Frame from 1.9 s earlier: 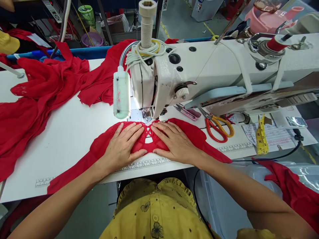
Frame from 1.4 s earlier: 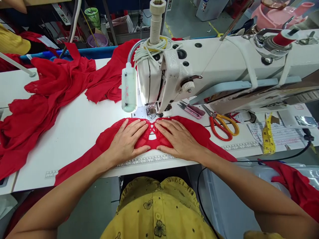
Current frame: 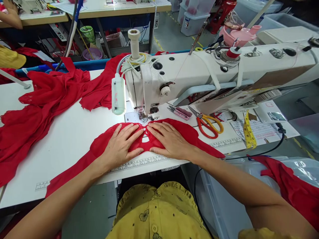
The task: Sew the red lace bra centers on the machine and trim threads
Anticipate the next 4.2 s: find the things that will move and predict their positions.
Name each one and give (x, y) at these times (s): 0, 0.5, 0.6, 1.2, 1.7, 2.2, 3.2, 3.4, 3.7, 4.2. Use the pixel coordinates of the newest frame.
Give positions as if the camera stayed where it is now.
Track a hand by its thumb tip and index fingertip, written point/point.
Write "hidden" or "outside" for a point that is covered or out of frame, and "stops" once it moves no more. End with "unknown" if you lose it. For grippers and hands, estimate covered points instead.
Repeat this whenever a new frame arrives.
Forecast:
red lace bra: (145, 143) (138, 139) (138, 139) (137, 139) (138, 138) (138, 138) (136, 138) (137, 138) (138, 138) (145, 141)
left hand: (141, 148)/(143, 129) (159, 158)/(155, 145) (162, 160)/(156, 146) (159, 162)/(158, 150) (158, 162)/(157, 150) (159, 161)/(158, 150) (159, 165)/(157, 149) (159, 164)/(157, 149) (154, 163)/(156, 149) (136, 135)/(130, 136)
right hand: (150, 149)/(147, 128) (155, 133)/(148, 132) (151, 132)/(147, 132) (149, 136)/(146, 129) (155, 138)/(144, 128) (152, 137)/(144, 128) (156, 135)/(145, 129) (156, 134)/(145, 128) (158, 131)/(151, 125) (165, 127)/(162, 125)

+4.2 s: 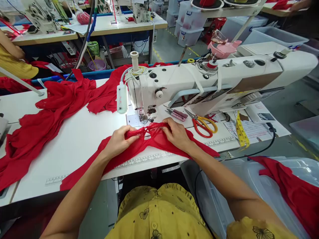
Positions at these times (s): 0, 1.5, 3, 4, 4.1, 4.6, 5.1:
red lace bra: (146, 140) (142, 160) hidden (113, 142) stops
pink thread snips: (176, 114) (176, 114) (176, 114) (149, 147) stops
left hand: (138, 135)/(132, 136) (141, 147)/(144, 146) unknown
right hand: (163, 127)/(160, 125) (152, 145)/(147, 145) (166, 124)/(163, 124) (143, 148)/(148, 153) (142, 147)/(148, 153) stops

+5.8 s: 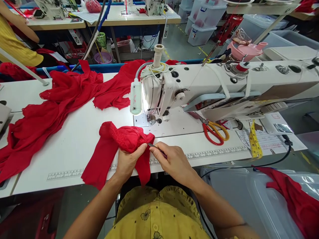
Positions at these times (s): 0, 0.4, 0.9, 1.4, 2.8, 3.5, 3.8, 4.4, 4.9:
pink thread snips: (158, 149) (157, 148) (157, 148) (158, 149) (158, 148) (158, 144) (157, 139) (158, 149) (159, 148)
right hand: (152, 148)/(158, 157) (151, 148)/(158, 157) (152, 148)/(160, 157) (153, 149)/(161, 157) (152, 146)/(160, 156) (152, 144)/(152, 147) (150, 139)/(155, 146) (154, 149)/(159, 156) (153, 147)/(164, 156)

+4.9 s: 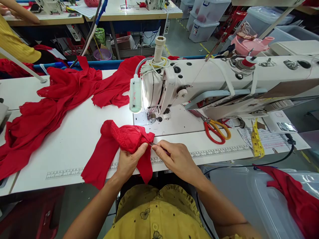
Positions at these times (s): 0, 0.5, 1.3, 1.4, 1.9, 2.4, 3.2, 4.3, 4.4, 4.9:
red lace bra: (122, 141) (122, 141) (118, 140) (118, 140) (108, 152) (118, 139) (119, 139) (120, 142) stops
pink thread snips: (159, 147) (166, 140) (158, 141) (156, 140) (156, 145) (158, 139) (160, 154) (163, 153) stops
left hand: (146, 142)/(142, 143) (147, 142)/(143, 140) (141, 141)/(140, 138) (141, 144)/(141, 146) (139, 141)/(142, 144) (140, 147)/(147, 147) (141, 147)/(148, 149) (146, 148)/(149, 152) stops
right hand: (154, 146)/(164, 155) (154, 144)/(156, 145) (151, 141)/(149, 138) (152, 139)/(146, 138) (153, 142)/(147, 142) (151, 139)/(156, 146) (162, 148)/(153, 146) (158, 154)/(165, 164) (157, 153)/(166, 162) (158, 152)/(169, 162)

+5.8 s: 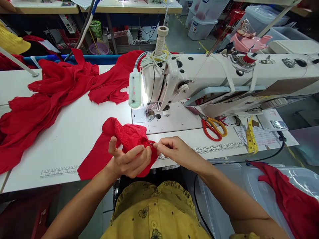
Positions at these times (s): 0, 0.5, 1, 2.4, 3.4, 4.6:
red lace bra: (121, 138) (121, 138) (121, 137) (124, 137) (135, 157) (140, 157)
pink thread snips: (160, 150) (162, 149) (161, 150) (156, 133) (159, 139) (159, 138)
left hand: (147, 147)/(150, 155) (146, 149)/(150, 156) (146, 148)/(151, 156) (142, 149)/(149, 148) (144, 137)/(143, 139) (141, 139)/(141, 143)
right hand: (154, 144)/(164, 155) (154, 142)/(160, 157) (153, 142)/(162, 154) (149, 138)/(157, 144) (149, 138)/(148, 140) (151, 140)/(148, 141)

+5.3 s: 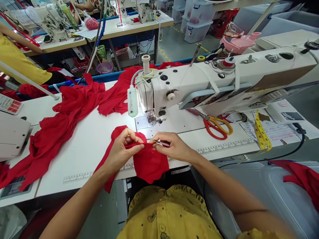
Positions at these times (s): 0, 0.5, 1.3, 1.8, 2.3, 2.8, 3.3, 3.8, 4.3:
red lace bra: (142, 157) (79, 113) (113, 126) (109, 129) (118, 139) (123, 139) (118, 129) (120, 121) (119, 120)
pink thread snips: (161, 143) (186, 127) (190, 124) stops
left hand: (145, 144)/(135, 142) (69, 82)/(50, 66) (145, 146)/(143, 135) (136, 130)/(139, 127) (134, 130)/(134, 130) (143, 129)/(139, 127) (143, 136)/(147, 131) (145, 128)/(149, 129) (146, 128)/(149, 128)
right hand: (154, 145)/(150, 146) (180, 126)/(180, 124) (157, 124)/(149, 126) (150, 136)/(143, 138) (143, 132)/(145, 134) (148, 135)/(150, 138) (151, 136)/(147, 133) (154, 131)/(150, 126) (155, 129)/(150, 125)

